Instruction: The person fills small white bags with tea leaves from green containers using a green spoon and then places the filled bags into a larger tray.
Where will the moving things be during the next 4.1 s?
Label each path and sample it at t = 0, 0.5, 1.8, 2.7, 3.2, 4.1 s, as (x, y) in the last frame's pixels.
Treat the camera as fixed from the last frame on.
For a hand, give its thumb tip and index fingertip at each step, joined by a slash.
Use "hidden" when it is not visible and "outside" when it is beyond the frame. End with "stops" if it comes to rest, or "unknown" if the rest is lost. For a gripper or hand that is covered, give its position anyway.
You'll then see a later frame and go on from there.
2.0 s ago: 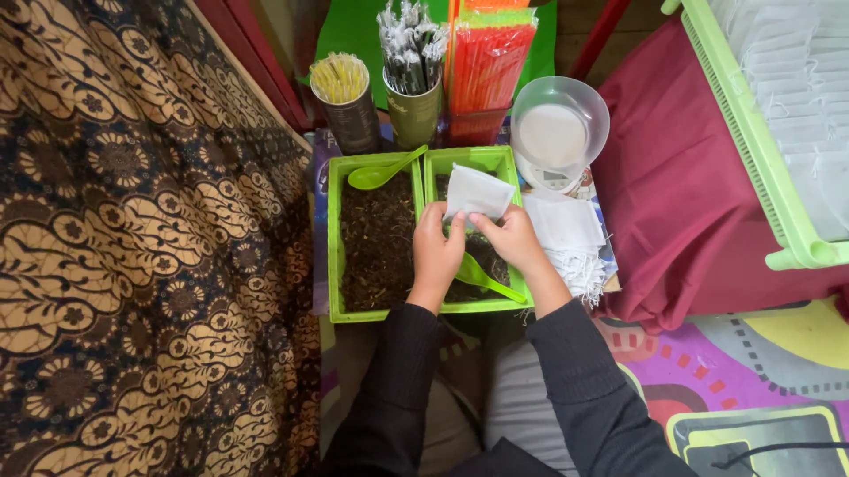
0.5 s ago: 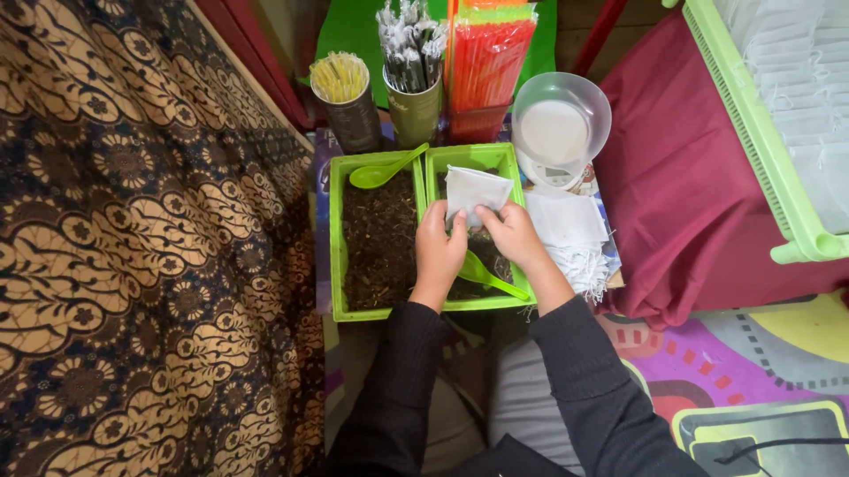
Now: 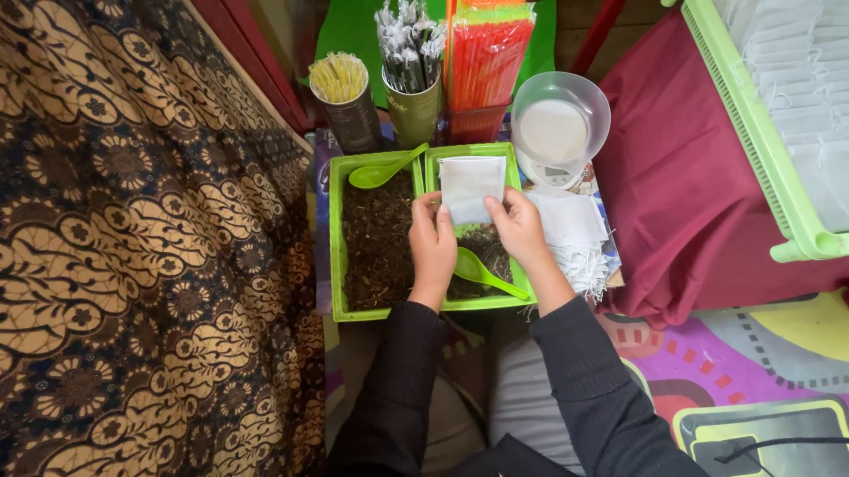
small white tea bag: (472, 188) (479, 200) (476, 210) (473, 215) (471, 220) (469, 205)
left hand: (437, 209)/(438, 198) (457, 215)/(431, 192) (456, 222)/(468, 209) (461, 222)/(466, 209) (466, 224)/(453, 201) (464, 219)/(450, 202)
right hand: (487, 196)/(487, 200) (495, 202)/(495, 193) (480, 216)/(488, 173) (475, 213)/(478, 206) (475, 221)/(473, 196) (475, 212)/(476, 197)

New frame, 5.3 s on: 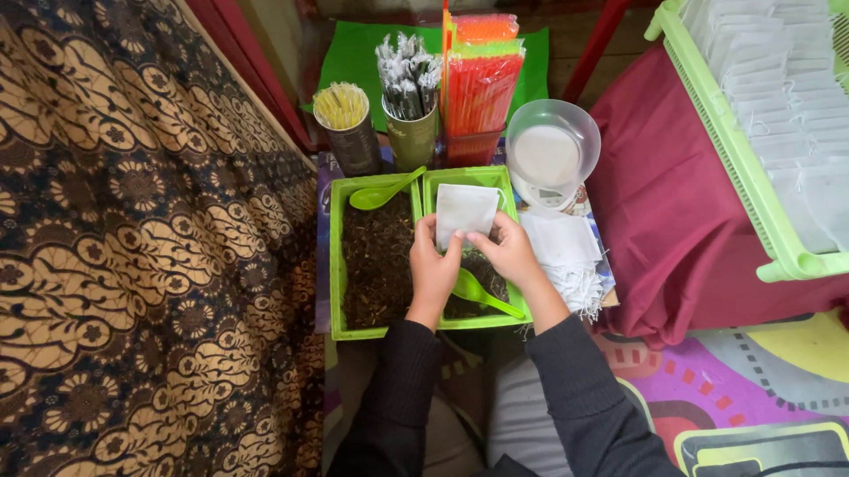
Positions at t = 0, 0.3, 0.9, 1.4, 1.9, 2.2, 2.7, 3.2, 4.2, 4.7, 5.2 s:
small white tea bag: (466, 213) (464, 213) (468, 214) (465, 219) (464, 220) (475, 213) (487, 218) (482, 210) (554, 142) stops
left hand: (457, 232)/(441, 217) (454, 235)/(442, 219) (458, 236)/(456, 235) (460, 238)/(454, 245) (459, 237)/(453, 244) (452, 228)/(452, 227) (447, 237)/(444, 217) (460, 238)/(444, 213) (458, 240)/(452, 224) stops
right hand: (467, 235)/(472, 218) (465, 233)/(469, 218) (474, 227)/(474, 217) (470, 231)/(470, 223) (469, 232)/(471, 220) (478, 226)/(480, 217) (502, 214)/(499, 213) (499, 209)/(504, 239) (556, 173)/(588, 140) (489, 234)/(479, 220) (484, 234)/(477, 222)

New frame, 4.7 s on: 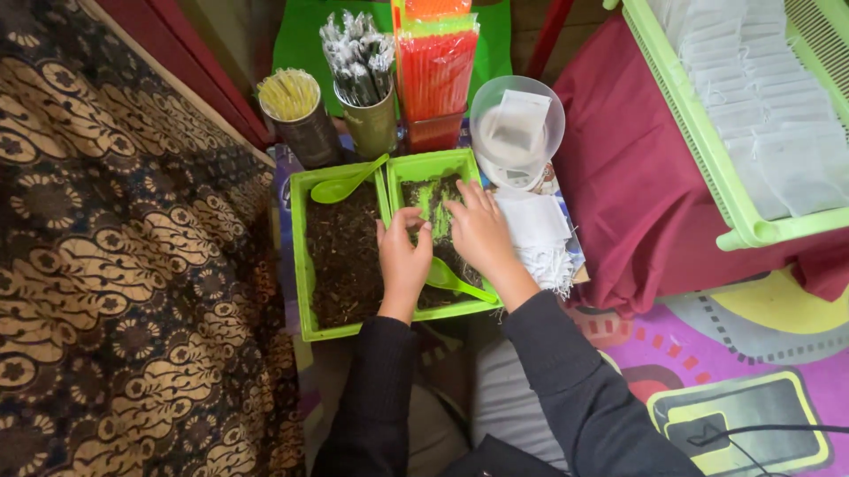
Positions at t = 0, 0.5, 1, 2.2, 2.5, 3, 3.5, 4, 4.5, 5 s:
small white tea bag: (519, 121) (519, 121) (519, 121) (516, 115) (442, 169) (403, 218) (454, 222) (620, 185) (807, 123) (755, 162)
left hand: (426, 226)/(421, 214) (426, 227)/(423, 215) (422, 227)/(423, 217) (430, 226)/(425, 217) (456, 232)/(415, 191) (417, 219)/(379, 224) (425, 217)/(424, 240) (410, 215)/(416, 234) (413, 216)/(418, 243) (416, 218)/(420, 244)
right hand: (457, 219)/(447, 205) (452, 219)/(445, 207) (538, 127)/(535, 104) (543, 107)/(532, 98) (465, 181)/(443, 168) (426, 238)/(441, 182) (481, 226)/(474, 204) (658, 192)/(639, 169) (828, 158)/(847, 92) (822, 185)/(764, 136)

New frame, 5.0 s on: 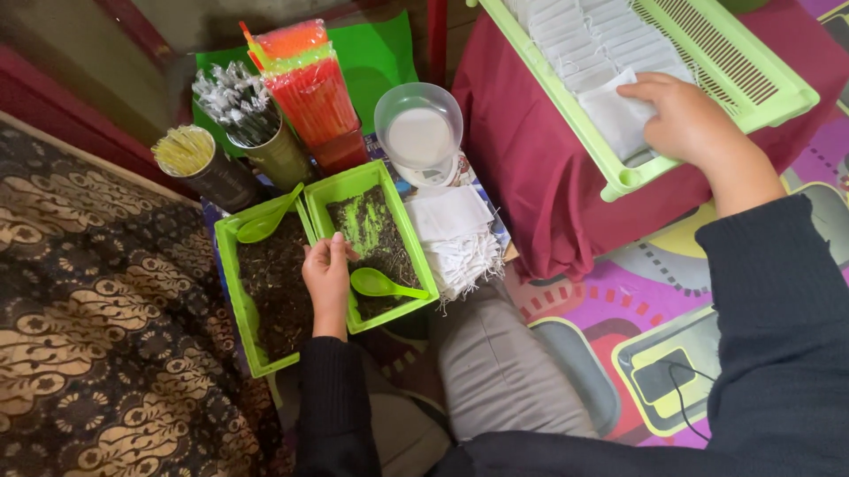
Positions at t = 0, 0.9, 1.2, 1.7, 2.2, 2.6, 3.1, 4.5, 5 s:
small white tea bag: hidden hidden (433, 217) (445, 216) (370, 252) (368, 254) (371, 246) (381, 271) (380, 260)
left hand: (338, 236)/(349, 258) (340, 236)/(350, 255) (345, 237)/(353, 251) (352, 236)/(360, 251) (330, 236)/(344, 226) (353, 244)/(337, 225) (361, 248)/(351, 224) (369, 248)/(372, 247) (371, 249)/(374, 252)
right hand: (673, 124)/(621, 91) (542, 159)/(526, 118) (455, 226)/(437, 206) (451, 242)/(448, 237) (386, 284)/(380, 279) (383, 293)/(380, 285) (386, 241)/(375, 224) (384, 252)/(385, 248) (382, 253)/(386, 244)

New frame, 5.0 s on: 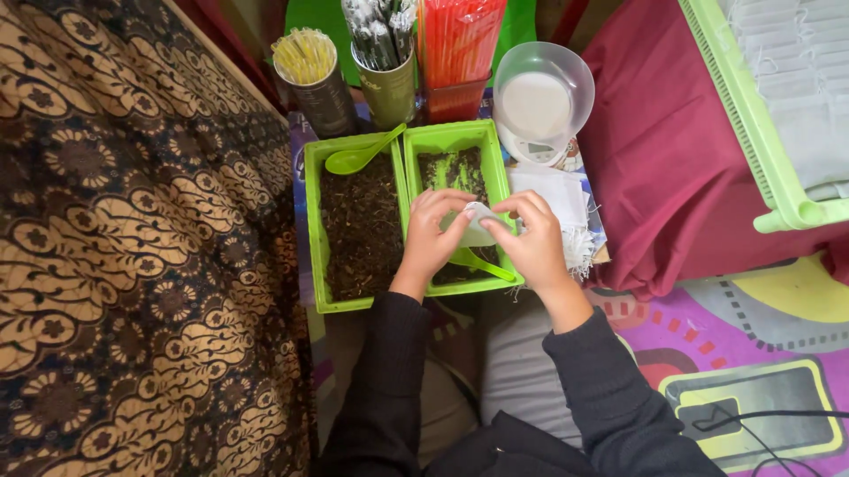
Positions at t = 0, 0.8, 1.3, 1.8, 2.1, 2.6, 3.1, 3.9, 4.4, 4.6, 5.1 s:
small white tea bag: (480, 225) (473, 227) (477, 230) (481, 230) (479, 221) (481, 223) (437, 196) stops
left hand: (473, 211)/(475, 215) (477, 216)/(478, 213) (476, 214)/(481, 216) (477, 215)/(481, 214) (457, 222)/(474, 197) (481, 241)/(494, 198) (467, 201)/(443, 181) stops
right hand: (486, 218)/(493, 210) (501, 212)/(486, 221) (510, 222)/(489, 221) (503, 233)/(484, 237) (496, 233)/(488, 223) (481, 236)/(483, 214) (485, 265)/(499, 254) (478, 269)/(465, 262) (482, 267)/(475, 262) (491, 263)/(482, 260) (483, 269)/(476, 261)

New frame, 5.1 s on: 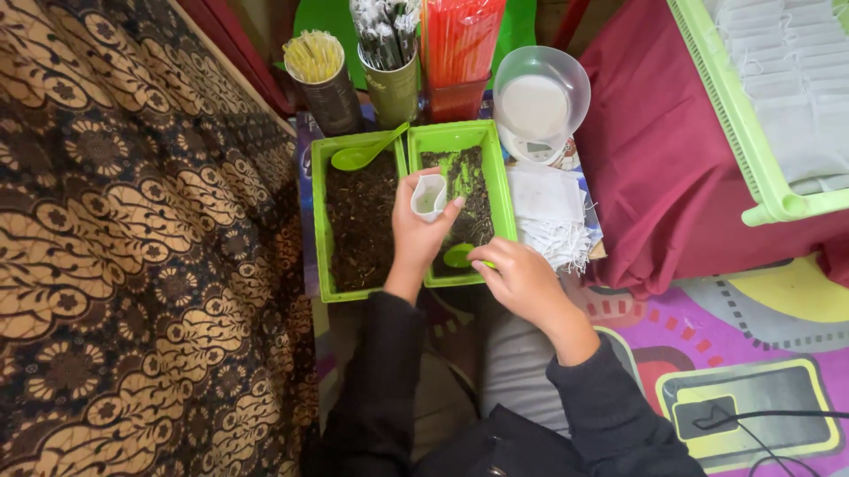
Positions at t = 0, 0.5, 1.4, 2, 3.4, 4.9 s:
small white tea bag: (428, 197) (324, 236) (329, 233) (325, 238) (363, 245) (355, 237)
green plastic spoon: (467, 257) (442, 239) (363, 231) (386, 219) (309, 247) (394, 229)
left hand: (460, 202)/(435, 180) (359, 235)/(323, 213) (365, 234)/(326, 213) (358, 236)/(324, 218) (392, 254)/(357, 228) (379, 243)/(343, 229)
right hand: (477, 266)/(471, 259) (459, 257)/(446, 244) (400, 234)/(395, 226) (449, 216)/(432, 210) (397, 267)/(383, 252) (455, 236)/(439, 228)

